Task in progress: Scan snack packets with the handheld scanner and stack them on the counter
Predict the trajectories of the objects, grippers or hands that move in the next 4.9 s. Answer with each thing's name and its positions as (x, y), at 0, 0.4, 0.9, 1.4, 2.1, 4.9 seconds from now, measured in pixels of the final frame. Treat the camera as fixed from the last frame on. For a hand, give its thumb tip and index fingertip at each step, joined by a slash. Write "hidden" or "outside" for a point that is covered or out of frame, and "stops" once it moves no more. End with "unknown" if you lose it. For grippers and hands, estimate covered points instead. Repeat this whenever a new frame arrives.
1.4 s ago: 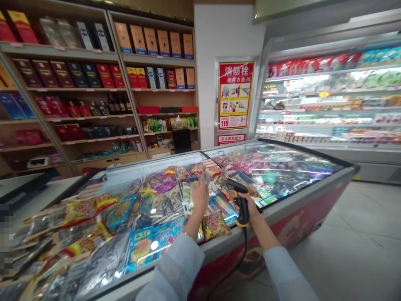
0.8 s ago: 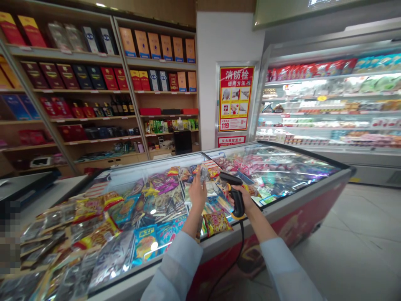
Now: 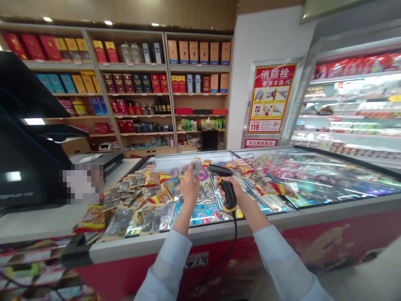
black and yellow barcode scanner: (226, 186) (211, 185) (189, 186) (185, 192) (189, 185) (263, 190)
clear packet of dark snacks: (196, 167) (181, 171) (136, 182) (134, 187) (136, 186) hidden
left hand: (197, 175)/(191, 163) (181, 178)/(174, 166) (144, 184)/(137, 177) (144, 189)/(141, 183) (141, 189)/(139, 184) unknown
right hand: (222, 178)/(220, 183) (207, 179)/(203, 186) (186, 181)/(184, 184) (183, 187)/(181, 189) (187, 180)/(185, 182) (260, 183)/(256, 185)

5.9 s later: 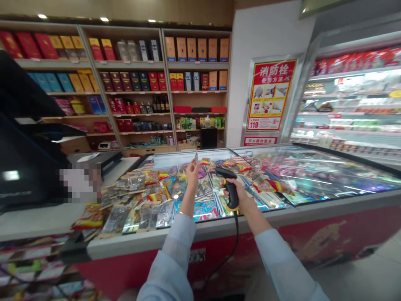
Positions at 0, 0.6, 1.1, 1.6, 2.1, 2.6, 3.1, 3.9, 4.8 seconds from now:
black and yellow barcode scanner: (230, 186) (178, 187) (178, 189) (188, 180) (247, 165) (251, 173) (251, 172) (205, 182) (203, 185)
clear packet of dark snacks: (180, 169) (132, 188) (135, 191) (131, 182) hidden hidden hidden hidden hidden
yellow and red snack packet: (206, 161) (206, 161) (206, 161) (206, 161) (206, 161) (207, 159) (217, 162) (178, 166) (178, 169)
right hand: (227, 180)/(225, 183) (177, 183)/(175, 185) (178, 184)/(175, 186) (188, 176)/(185, 178) (246, 161)/(243, 162) (250, 168)/(247, 169) (251, 167)/(247, 170) (203, 176)/(201, 180) (200, 181)/(198, 184)

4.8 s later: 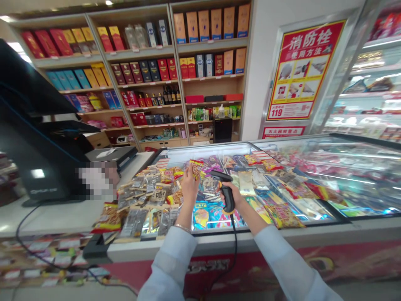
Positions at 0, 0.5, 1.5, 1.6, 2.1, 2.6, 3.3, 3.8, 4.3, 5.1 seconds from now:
black and yellow barcode scanner: (226, 190) (197, 187) (196, 185) (201, 183) (297, 173) (315, 193) (315, 193) (322, 194) (258, 192) (238, 199)
yellow and red snack packet: (195, 169) (144, 177) (146, 179) (148, 176) (142, 182) stops
yellow and red snack packet: (253, 158) (253, 158) (253, 158) (253, 158) (253, 158) (257, 159) (258, 159) (242, 154) (200, 167) (197, 173)
left hand: (198, 177)/(190, 164) (148, 179)/(135, 171) (152, 181)/(137, 172) (156, 177)/(138, 168) (241, 155)/(233, 139) (261, 162)/(260, 152) (265, 160)/(261, 158) (241, 150)/(241, 147) (204, 174)/(198, 161) (202, 180)/(195, 168)
right hand: (223, 184)/(220, 187) (194, 180)/(191, 184) (198, 177)/(194, 181) (202, 176)/(198, 179) (289, 165)/(286, 169) (307, 184)/(307, 187) (307, 184)/(303, 186) (313, 186)/(312, 189) (249, 185)/(250, 189) (229, 193)/(230, 197)

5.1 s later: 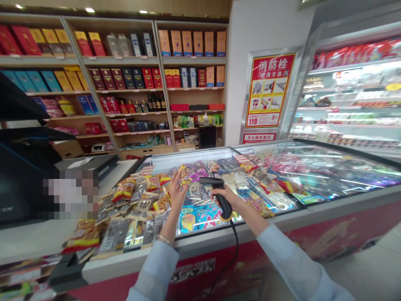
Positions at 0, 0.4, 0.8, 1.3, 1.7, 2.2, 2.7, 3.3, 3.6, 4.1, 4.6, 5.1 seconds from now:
black and yellow barcode scanner: (220, 196) (220, 196) (187, 192) (179, 197) (178, 198) (192, 184) (266, 173) (281, 185) (279, 186) (282, 183) (254, 184) (236, 190)
yellow and red snack packet: (183, 176) (185, 175) (128, 170) (130, 182) (129, 182) (138, 180) stops
clear packet of dark snacks: hidden hidden hidden hidden hidden hidden hidden (240, 169) (241, 170) (242, 161) (212, 163) (203, 171)
left hand: (187, 183)/(180, 171) (188, 184)/(182, 171) (139, 178)/(131, 167) (143, 184)/(135, 177) (144, 185)/(135, 177) (148, 179)/(141, 171) (229, 164)/(223, 157) (245, 174)/(235, 163) (246, 178)/(240, 166) (243, 169)/(241, 152) (221, 178)/(210, 156) (209, 183)/(202, 165)
right hand: (212, 191)/(213, 195) (212, 191)/(214, 194) (181, 187)/(182, 190) (174, 192)/(174, 196) (174, 192)/(174, 196) (188, 178)/(187, 182) (262, 167)/(262, 172) (276, 179)/(275, 183) (274, 179)/(274, 184) (278, 176)/(277, 181) (248, 178)/(248, 182) (229, 184)/(230, 187)

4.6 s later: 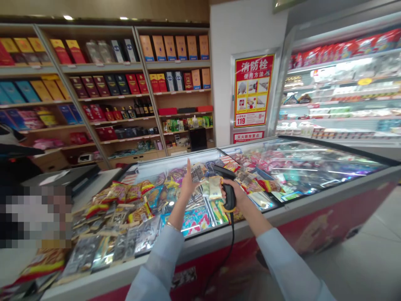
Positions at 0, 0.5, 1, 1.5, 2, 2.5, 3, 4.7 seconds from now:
black and yellow barcode scanner: (228, 186) (210, 195) (210, 197) (185, 195) (152, 204) (150, 207) hidden (259, 178)
clear packet of dark snacks: (189, 168) (181, 177) (189, 181) (136, 183) (97, 202) (99, 201) hidden hidden
left hand: (199, 182)/(187, 161) (188, 189)/(180, 171) (189, 189)/(186, 173) (140, 193)/(127, 174) (105, 201)/(88, 198) (109, 201)/(97, 195) (118, 194)/(107, 186) (233, 170)/(233, 164)
right hand: (222, 181)/(222, 186) (203, 189)/(205, 192) (204, 190)/(206, 194) (179, 190)/(181, 193) (148, 198)/(148, 203) (147, 201)/(145, 207) unknown

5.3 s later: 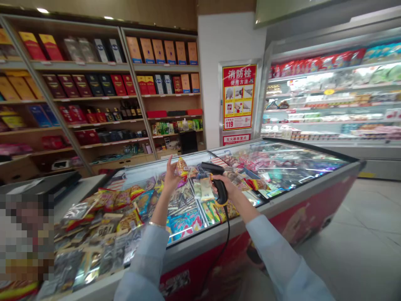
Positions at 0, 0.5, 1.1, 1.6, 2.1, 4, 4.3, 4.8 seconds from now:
black and yellow barcode scanner: (218, 182) (199, 195) (160, 198) (139, 206) (140, 210) (267, 186) (265, 188) (260, 187)
yellow and red snack packet: (181, 168) (162, 176) (114, 188) (92, 201) hidden hidden hidden hidden
clear packet of dark snacks: hidden hidden hidden hidden hidden (232, 176) (232, 179) (211, 165)
left hand: (186, 174)/(171, 155) (165, 183)/(148, 164) (117, 195)/(107, 178) (94, 199)/(93, 191) unknown
right hand: (212, 177)/(212, 181) (192, 190)/(193, 192) (154, 194)/(155, 200) (134, 203)/(133, 207) (136, 206)/(136, 208) (263, 181)/(262, 182) (260, 181)/(260, 183) (255, 180)/(256, 182)

